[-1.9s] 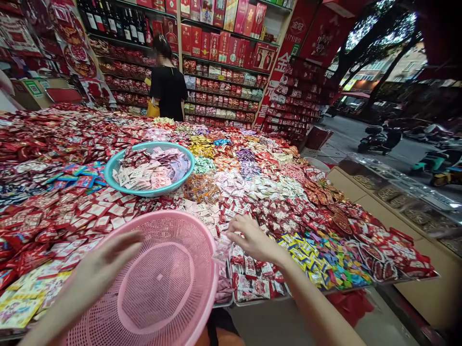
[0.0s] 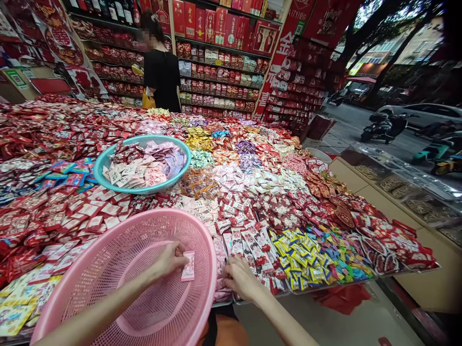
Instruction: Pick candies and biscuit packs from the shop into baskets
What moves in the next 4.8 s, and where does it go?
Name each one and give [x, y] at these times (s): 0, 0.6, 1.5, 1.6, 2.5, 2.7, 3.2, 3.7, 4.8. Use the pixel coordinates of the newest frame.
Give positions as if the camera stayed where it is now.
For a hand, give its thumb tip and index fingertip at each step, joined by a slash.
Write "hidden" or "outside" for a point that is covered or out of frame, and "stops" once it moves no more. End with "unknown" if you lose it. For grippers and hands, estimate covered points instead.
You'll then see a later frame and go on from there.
small pink candy packet: hidden [227, 259] [184, 262] [186, 266] [190, 271] stops
small pink candy packet: hidden hidden hidden hidden [231, 264] [231, 264] [168, 264] [176, 269] [167, 283]
left hand: [192, 259]/[186, 254] [208, 238]/[212, 233] [190, 254]/[183, 257] [192, 254]/[183, 257] [191, 241]/[190, 237] [211, 244]/[213, 240] [181, 252]/[174, 256] [185, 260]/[177, 259] [224, 283]/[221, 295]
right hand: [225, 281]/[226, 283] [237, 247]/[241, 253] [234, 264]/[233, 267] [234, 267]/[230, 268] [239, 255]/[241, 261] [242, 247]/[248, 255] [227, 248]/[226, 247] [235, 290]/[229, 289] [234, 253]/[239, 260]

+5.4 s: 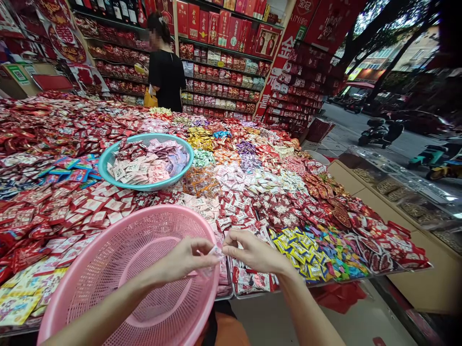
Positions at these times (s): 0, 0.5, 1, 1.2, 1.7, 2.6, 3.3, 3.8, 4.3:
small pink candy packet: [212, 259] [181, 261] [185, 263] [184, 268] stops
small pink candy packet: hidden hidden hidden [231, 272] [231, 258] [218, 253] [195, 257] [196, 256] [197, 260]
left hand: [220, 259]/[219, 259] [187, 249]/[180, 253] [192, 252]/[182, 250] [190, 245]/[180, 246] [225, 264]/[216, 276] [213, 264]/[212, 266] [198, 253]/[190, 251] [198, 249]/[198, 240] [200, 245]/[199, 248]
right hand: [222, 249]/[228, 255] [231, 263]/[229, 262] [228, 284]/[230, 286] [236, 264]/[242, 271] [237, 249]/[244, 258] [225, 239]/[225, 248] [227, 268]/[226, 267] [223, 276]/[223, 277] [227, 273]/[229, 277]

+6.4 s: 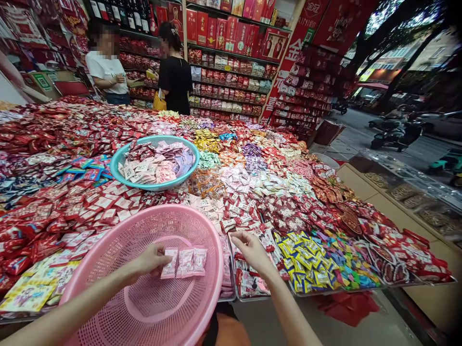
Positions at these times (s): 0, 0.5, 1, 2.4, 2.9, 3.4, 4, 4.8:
small pink candy packet: hidden hidden hidden [224, 251] [218, 261] [207, 259] [173, 263] [175, 267]
left hand: [177, 257]/[167, 260] [179, 257]/[171, 256] [169, 262]/[173, 253] [228, 262]/[225, 275] [221, 271]/[218, 286] [214, 268]/[204, 274] [181, 253]/[169, 256] [183, 253]/[173, 257]
right hand: [234, 237]/[230, 237] [226, 255]/[222, 258] [225, 248]/[220, 251] [238, 237]/[237, 243] [227, 241]/[225, 246] [211, 245]/[213, 254] [222, 243]/[220, 238] [215, 255]/[220, 241]

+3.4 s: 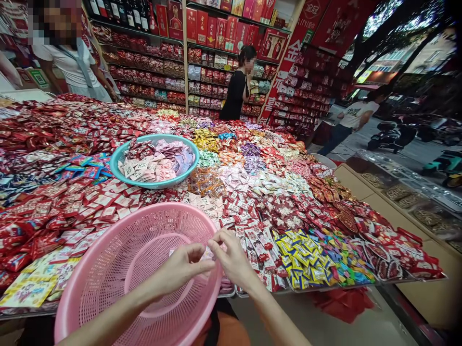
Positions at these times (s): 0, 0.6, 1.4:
small pink candy packet: [208, 255] [173, 260] [175, 263]
left hand: [214, 264]/[204, 269] [181, 250]/[170, 252] [184, 250]/[173, 254]
right hand: [212, 241]/[214, 250] [222, 239]/[220, 235] [215, 251]/[220, 238]

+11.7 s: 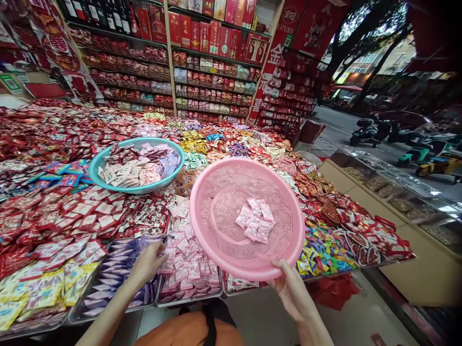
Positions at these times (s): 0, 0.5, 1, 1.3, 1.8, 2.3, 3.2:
pink plastic mesh basket: [247, 219] [237, 223] [233, 223] [232, 222] [206, 234] [197, 240] [238, 225]
small pink candy packet: hidden hidden hidden [149, 239] [222, 203] [222, 211] hidden
left hand: [169, 254]/[166, 252] [171, 255]/[165, 249] [172, 253]/[168, 255] [158, 234]/[150, 237] [226, 198]/[220, 199] [221, 206]/[221, 205] [165, 213]/[162, 215]
right hand: [271, 258]/[275, 260] [264, 260]/[268, 263] [260, 259]/[264, 263] [259, 259]/[263, 262] [243, 266]/[246, 266] [237, 269]/[240, 267] [262, 260]/[266, 263]

